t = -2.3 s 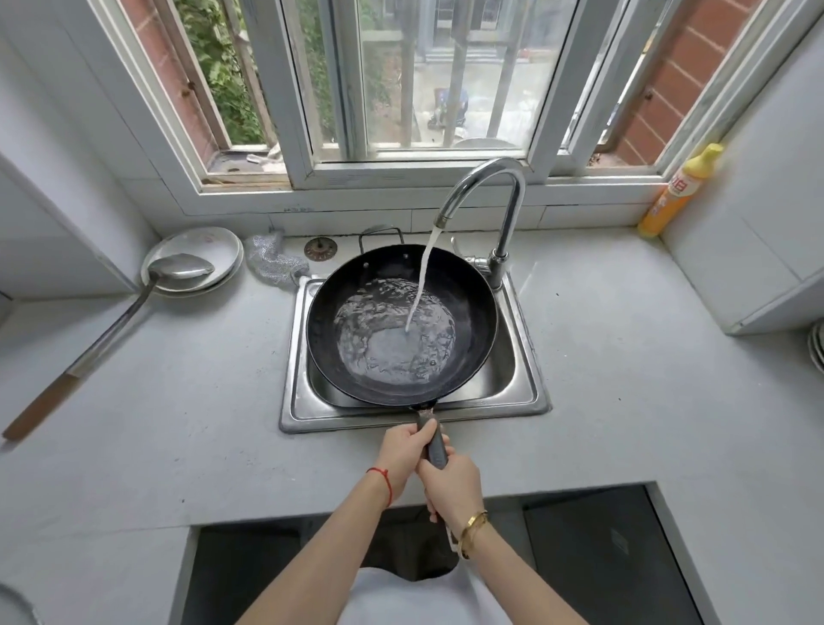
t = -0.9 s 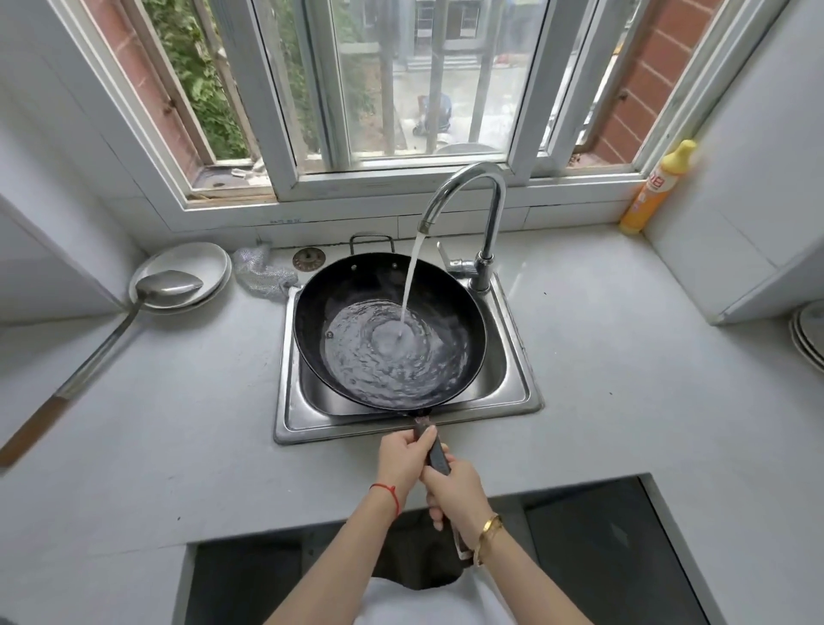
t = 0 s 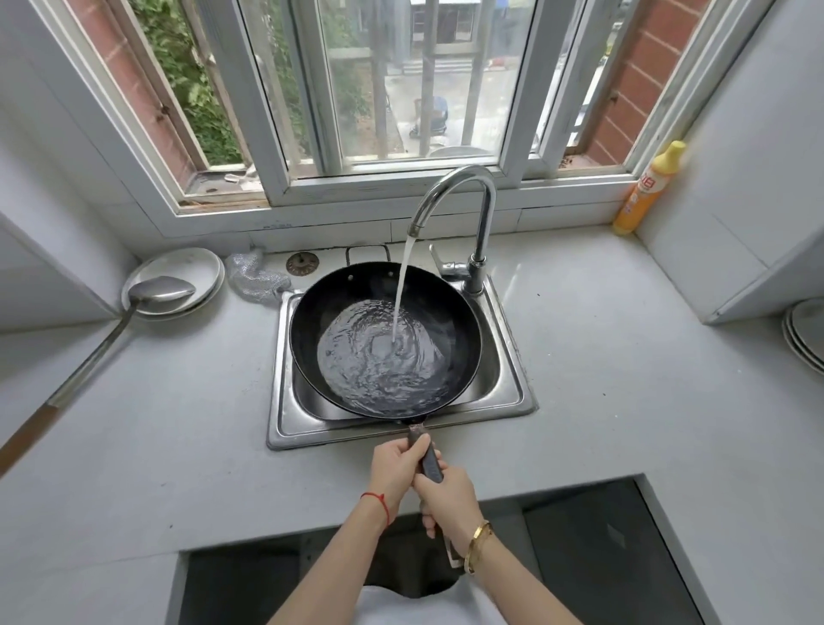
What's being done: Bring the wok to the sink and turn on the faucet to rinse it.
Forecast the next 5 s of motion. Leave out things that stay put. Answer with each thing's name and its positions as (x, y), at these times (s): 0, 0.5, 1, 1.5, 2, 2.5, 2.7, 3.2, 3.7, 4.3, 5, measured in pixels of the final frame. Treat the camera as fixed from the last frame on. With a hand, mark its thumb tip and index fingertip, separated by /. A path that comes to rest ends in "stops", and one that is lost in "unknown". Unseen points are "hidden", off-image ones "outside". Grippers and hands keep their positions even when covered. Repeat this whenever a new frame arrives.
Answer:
black wok: (385, 340) (358, 325) (334, 312) (329, 302) (328, 307) (329, 327) (335, 329) (370, 322) (390, 323) (411, 293) (407, 292)
left hand: (429, 441)/(434, 453) (396, 426)/(387, 454) (378, 419)/(370, 451) (369, 408)/(365, 440) (378, 412)/(396, 418) (390, 435)/(400, 443) (399, 433)/(408, 441) (423, 422)/(432, 439) (432, 422)/(430, 434) (438, 386)/(430, 401) (431, 386)/(425, 399)
right hand: (413, 476)/(417, 488) (377, 468)/(386, 485) (358, 457)/(381, 478) (349, 447)/(378, 469) (358, 466)/(395, 469) (389, 485)/(396, 499) (399, 469)/(403, 473) (417, 454)/(418, 474) (421, 460)/(425, 482) (425, 428)/(428, 444) (413, 429)/(417, 445)

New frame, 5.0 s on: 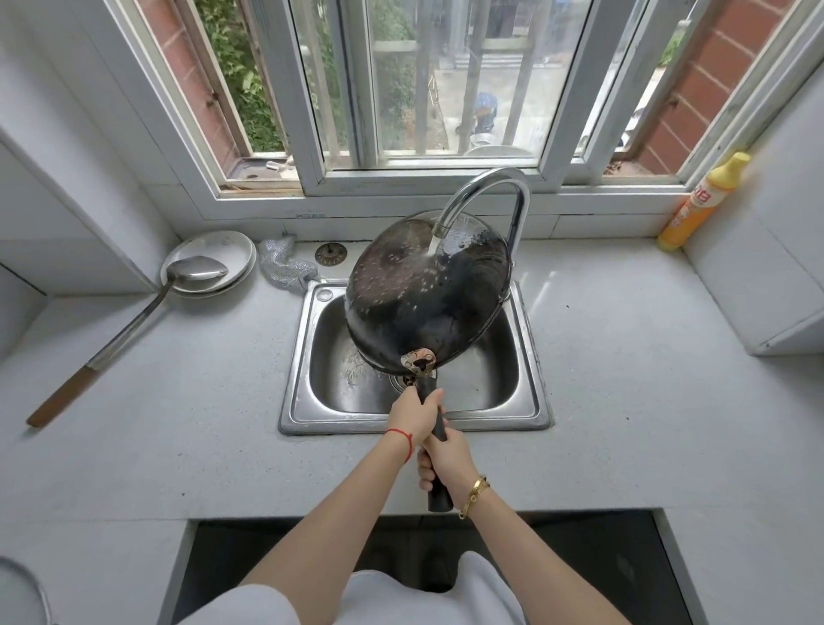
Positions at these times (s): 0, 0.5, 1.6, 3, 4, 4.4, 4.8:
black wok: (427, 292) (407, 302) (429, 300) (418, 305) (423, 308) (404, 304) (408, 319)
left hand: (443, 390)/(436, 402) (425, 403)/(424, 413) (448, 395)/(441, 410) (443, 401)/(440, 415) (447, 407)/(444, 422) (432, 400)/(429, 415) (438, 415)/(431, 431)
right hand: (419, 431)/(421, 448) (404, 443)/(405, 465) (423, 443)/(425, 460) (417, 448)/(419, 466) (421, 450)/(424, 468) (407, 447)/(413, 464) (412, 465)/(420, 479)

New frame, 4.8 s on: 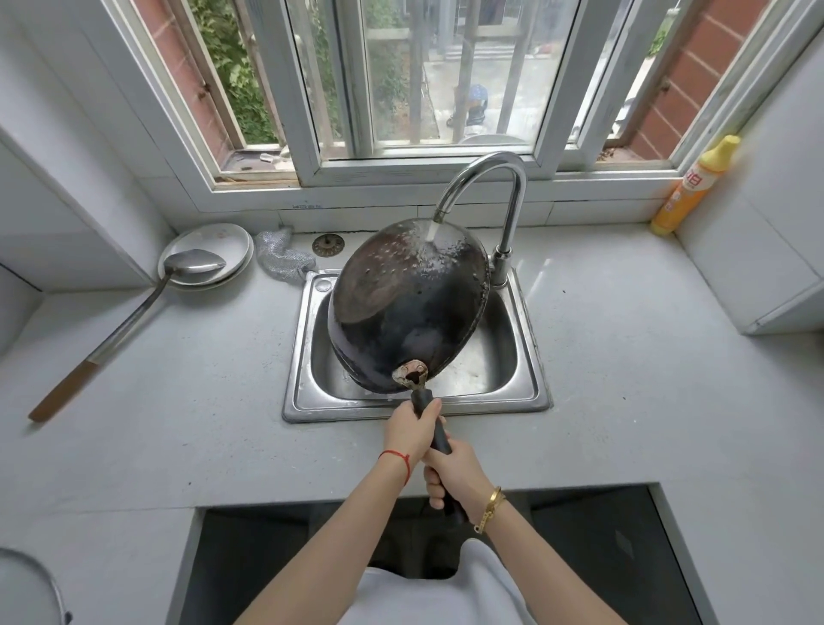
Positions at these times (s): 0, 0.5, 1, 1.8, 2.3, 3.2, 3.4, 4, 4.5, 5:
black wok: (408, 304) (424, 292) (408, 298) (425, 295) (395, 300) (371, 272) (396, 274) (401, 298) (391, 311) (391, 320)
left hand: (440, 397)/(433, 414) (452, 385)/(446, 402) (440, 388)/(434, 405) (451, 386)/(448, 405) (432, 393)/(434, 411) (419, 383)/(439, 393) (426, 382)/(448, 393) (431, 411)/(441, 407) (417, 424)/(428, 426) (414, 440)/(425, 441)
right hand: (416, 446)/(424, 459) (427, 432)/(433, 447) (415, 436)/(422, 451) (426, 435)/(431, 450) (411, 438)/(416, 452) (416, 418)/(421, 424) (423, 416)/(431, 422) (421, 437)/(432, 447) (406, 452)/(421, 453) (449, 401)/(450, 425)

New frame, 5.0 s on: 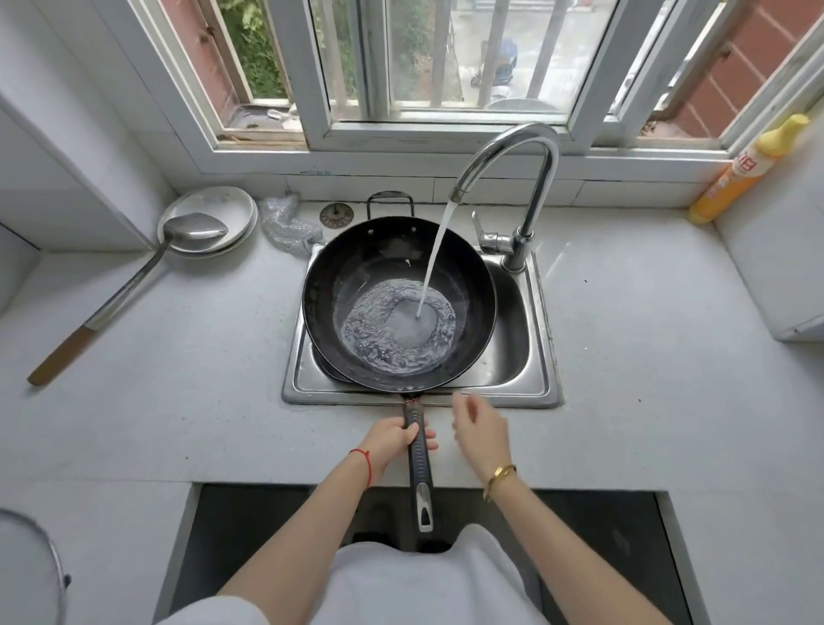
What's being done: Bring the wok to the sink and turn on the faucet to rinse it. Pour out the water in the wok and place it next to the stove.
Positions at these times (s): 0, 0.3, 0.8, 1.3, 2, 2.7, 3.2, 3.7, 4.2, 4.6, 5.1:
black wok: (399, 304) (398, 304) (400, 304) (403, 304) (399, 306) (399, 318) (405, 311) (393, 306) (397, 297) (379, 283) (384, 254)
left hand: (416, 431)/(427, 432) (415, 430)/(426, 432) (413, 434)/(424, 434) (413, 432)/(425, 431) (415, 428)/(426, 434) (428, 430)/(435, 432) (442, 440)/(452, 439) (437, 426)/(442, 431) (440, 423)/(447, 422) (424, 413)/(423, 420) (408, 388)/(394, 405)
right hand: (455, 395)/(454, 421) (494, 275)/(473, 278) (495, 231)/(466, 238) (510, 226)/(490, 218) (406, 461)/(418, 466) (410, 453)/(411, 461) (422, 459)/(423, 478) (413, 448)/(414, 462) (418, 440)/(419, 448) (399, 437)/(403, 449) (377, 408)/(392, 434)

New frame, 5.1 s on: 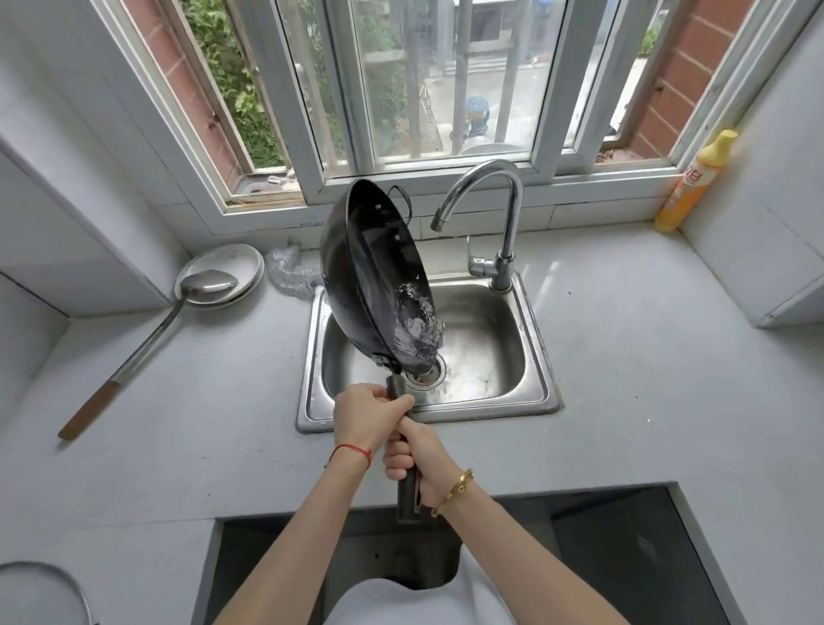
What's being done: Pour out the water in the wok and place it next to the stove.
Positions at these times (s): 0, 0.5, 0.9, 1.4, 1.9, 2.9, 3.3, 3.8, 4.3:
black wok: (379, 278) (360, 239) (346, 210) (327, 203) (323, 205) (343, 222) (330, 236) (318, 293) (322, 342)
left hand: (412, 397)/(400, 414) (389, 374)/(382, 385) (380, 362)/(375, 375) (368, 360)/(367, 380) (367, 364)/(366, 383) (382, 381)/(378, 395) (378, 390)/(376, 411) (367, 412)/(390, 415) (372, 468)/(393, 471)
right hand: (385, 419)/(400, 438) (360, 393)/(383, 428) (331, 400)/(369, 417) (322, 404)/(369, 424) (321, 412)/(366, 428) (342, 434)/(382, 450) (341, 446)/(381, 460) (346, 460)/(355, 470) (352, 509)/(352, 517)

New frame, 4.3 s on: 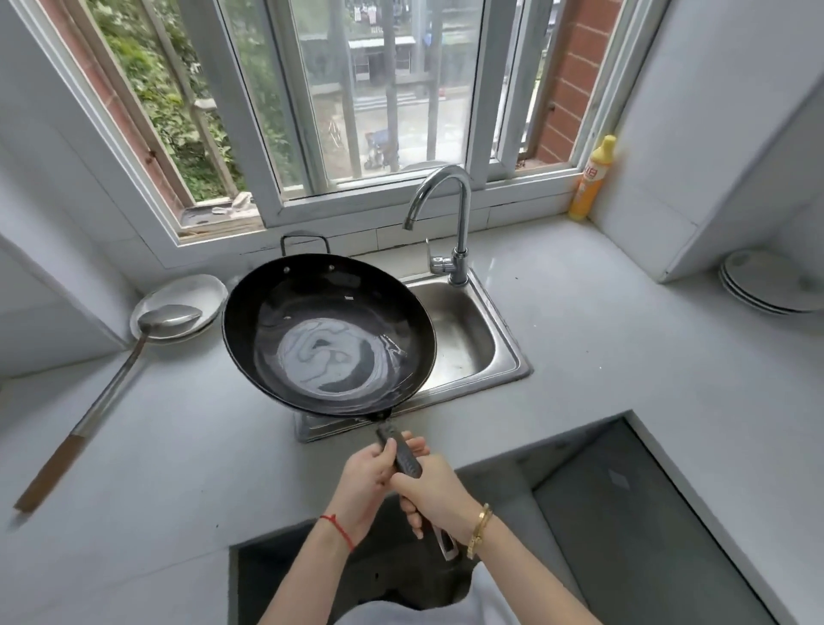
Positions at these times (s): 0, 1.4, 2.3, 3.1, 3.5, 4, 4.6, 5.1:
black wok: (330, 335) (662, 480) outside hidden hidden hidden hidden hidden
left hand: (395, 440)/(413, 441) outside outside unknown
right hand: (388, 477)/(388, 485) outside outside unknown

